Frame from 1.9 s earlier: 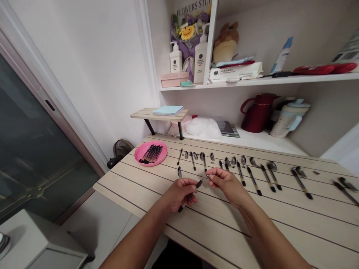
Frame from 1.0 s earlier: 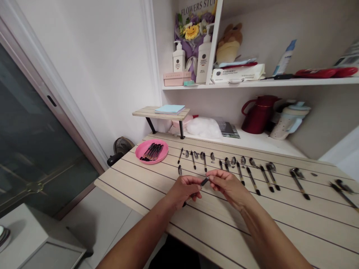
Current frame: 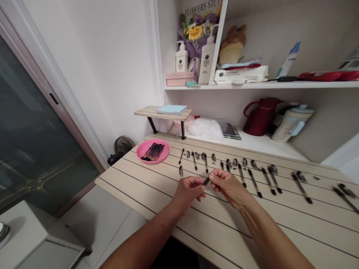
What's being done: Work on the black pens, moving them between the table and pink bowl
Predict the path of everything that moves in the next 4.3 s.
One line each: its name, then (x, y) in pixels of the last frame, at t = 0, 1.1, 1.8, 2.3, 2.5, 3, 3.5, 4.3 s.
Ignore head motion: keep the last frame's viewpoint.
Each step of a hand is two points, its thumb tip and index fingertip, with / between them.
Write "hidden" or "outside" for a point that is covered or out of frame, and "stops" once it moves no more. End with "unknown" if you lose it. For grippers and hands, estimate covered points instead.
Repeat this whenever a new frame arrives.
black pen: (199, 190) (196, 191) (194, 189) (175, 181) (172, 180) (185, 187) (194, 189) (195, 187)
clear and black pen cap: (181, 171) (181, 171) (181, 171) (181, 171) (187, 169) (202, 163) (207, 171) (203, 175)
small metal pen tip: hidden hidden hidden (178, 164) (174, 162) (194, 170) hidden hidden
left hand: (206, 188)/(205, 184) (204, 187)/(202, 183) (200, 186)/(198, 183) (179, 175)/(178, 172) (174, 174)/(173, 170) (189, 183)/(188, 179) (200, 186)/(199, 183) (201, 185)/(198, 179)
right hand: (210, 177)/(210, 178) (206, 176)/(205, 176) (202, 175)/(201, 176) (192, 169)/(192, 170) (181, 170)/(183, 168) (202, 163)/(204, 167) (204, 172)/(208, 176) (204, 177)/(204, 182)

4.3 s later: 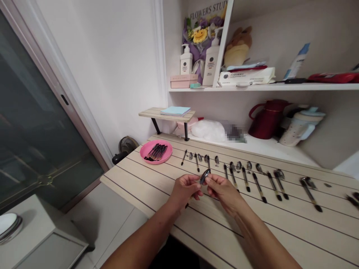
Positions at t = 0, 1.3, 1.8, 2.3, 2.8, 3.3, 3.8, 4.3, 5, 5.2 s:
black pen: (184, 157) (184, 157) (185, 154) (180, 160) (174, 158) (182, 164) (202, 177) stops
small metal pen tip: hidden hidden hidden (186, 156) (189, 154) (192, 153) (214, 166) (214, 170) hidden hidden
right hand: (205, 179)/(206, 184) (197, 191)/(196, 191) (198, 191)/(197, 191) (195, 172)/(196, 177) (183, 155)/(185, 153) (193, 153)/(191, 152) (215, 163)/(216, 165) (214, 168)/(215, 170) (215, 168)/(214, 169) (219, 168)/(213, 167)

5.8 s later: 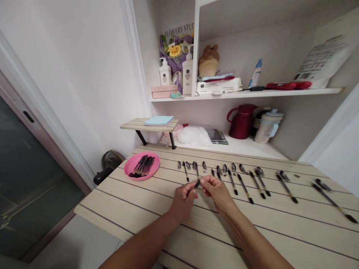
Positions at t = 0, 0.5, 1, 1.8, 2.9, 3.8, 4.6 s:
black pen: (191, 191) (191, 193) (192, 193) (191, 191) (167, 175) (187, 188) (191, 189)
clear and black pen cap: (179, 165) (179, 165) (179, 165) (179, 165) hidden (211, 169) (201, 176)
small metal pen tip: hidden hidden hidden hidden (165, 161) (195, 177) hidden
left hand: (195, 191)/(198, 186) (197, 190)/(201, 189) (197, 192)/(201, 188) (196, 191)/(200, 188) (168, 173)/(169, 170) (191, 187)/(193, 186) (194, 192)/(197, 189)
right hand: (200, 180)/(202, 184) (201, 180)/(201, 181) (201, 180)/(199, 178) (200, 179)/(199, 179) (177, 165)/(176, 165) (209, 171)/(212, 172) (199, 179)/(200, 176)

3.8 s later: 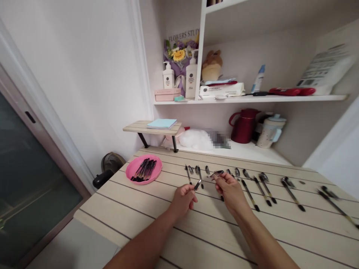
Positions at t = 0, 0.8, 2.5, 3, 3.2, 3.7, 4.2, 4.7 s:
black pen: (188, 175) (188, 175) (188, 175) (190, 177) (190, 176) (180, 172) (176, 174) (181, 178)
clear and black pen cap: (217, 174) (206, 181) hidden hidden hidden hidden hidden hidden
small metal pen tip: hidden hidden hidden hidden hidden (187, 169) (190, 168) (194, 167)
left hand: (195, 193)/(198, 191) (198, 197)/(201, 195) (157, 164)/(156, 165) (192, 177)/(187, 170) (190, 177)/(187, 169) (181, 171)/(180, 170) (178, 169)/(178, 168) (186, 175)/(188, 172)
right hand: (215, 176)/(217, 177) (204, 184)/(205, 181) (192, 205)/(191, 210) (192, 204)/(191, 209) (192, 205)/(191, 209) (191, 200)/(190, 205) (188, 169)/(186, 170) (197, 166)/(195, 170)

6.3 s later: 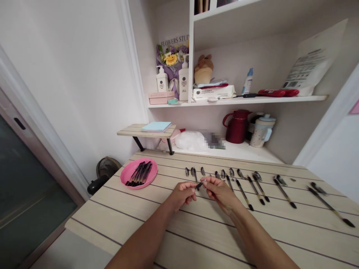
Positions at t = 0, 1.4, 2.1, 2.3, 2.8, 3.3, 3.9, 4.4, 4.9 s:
black pen: (193, 191) (193, 191) (192, 192) (191, 191) (186, 188) (173, 177) (182, 184) (194, 190) (193, 190)
clear and black pen cap: (187, 172) (187, 172) (187, 172) (187, 172) (187, 172) (192, 172) (200, 173) (210, 173) (203, 180)
small metal pen tip: hidden hidden hidden hidden hidden (177, 165) (189, 171) hidden hidden
left hand: (196, 191)/(200, 187) (198, 191)/(201, 187) (197, 191)/(200, 187) (197, 191)/(200, 186) (192, 186)/(194, 182) (177, 175)/(177, 172) (186, 181)/(188, 177) (197, 190)/(200, 185) (198, 190)/(200, 185)
right hand: (204, 183)/(202, 182) (204, 183)/(202, 180) (202, 184)/(202, 182) (202, 183)/(202, 182) (194, 177)/(200, 182) (186, 170)/(187, 169) (200, 175)/(199, 178) (209, 174)/(211, 176) (201, 180)/(205, 181)

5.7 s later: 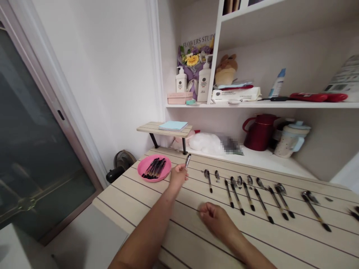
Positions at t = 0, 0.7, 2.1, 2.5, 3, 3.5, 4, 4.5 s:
black pen: (185, 168) (159, 165) hidden hidden hidden hidden hidden hidden
black pen: (210, 182) (210, 182) (214, 178) (193, 179) (191, 177) (204, 187) (225, 200) (226, 199)
small metal pen tip: (202, 171) (202, 171) (202, 171) (202, 171) (209, 171) (216, 171) (233, 181) (230, 188)
left hand: (187, 169)/(187, 166) (162, 164)/(162, 166) (202, 187)/(202, 185) (192, 171)/(194, 172) (192, 172)/(194, 173) (208, 181)/(211, 184) (225, 195)/(227, 200) (225, 196)/(227, 201)
right hand: (202, 215)/(204, 219) (204, 222)/(202, 225) (212, 186)/(213, 188) (198, 186)/(200, 189) (201, 171)/(201, 170) (217, 171)/(216, 173) (234, 180)/(234, 183) (230, 183)/(230, 187)

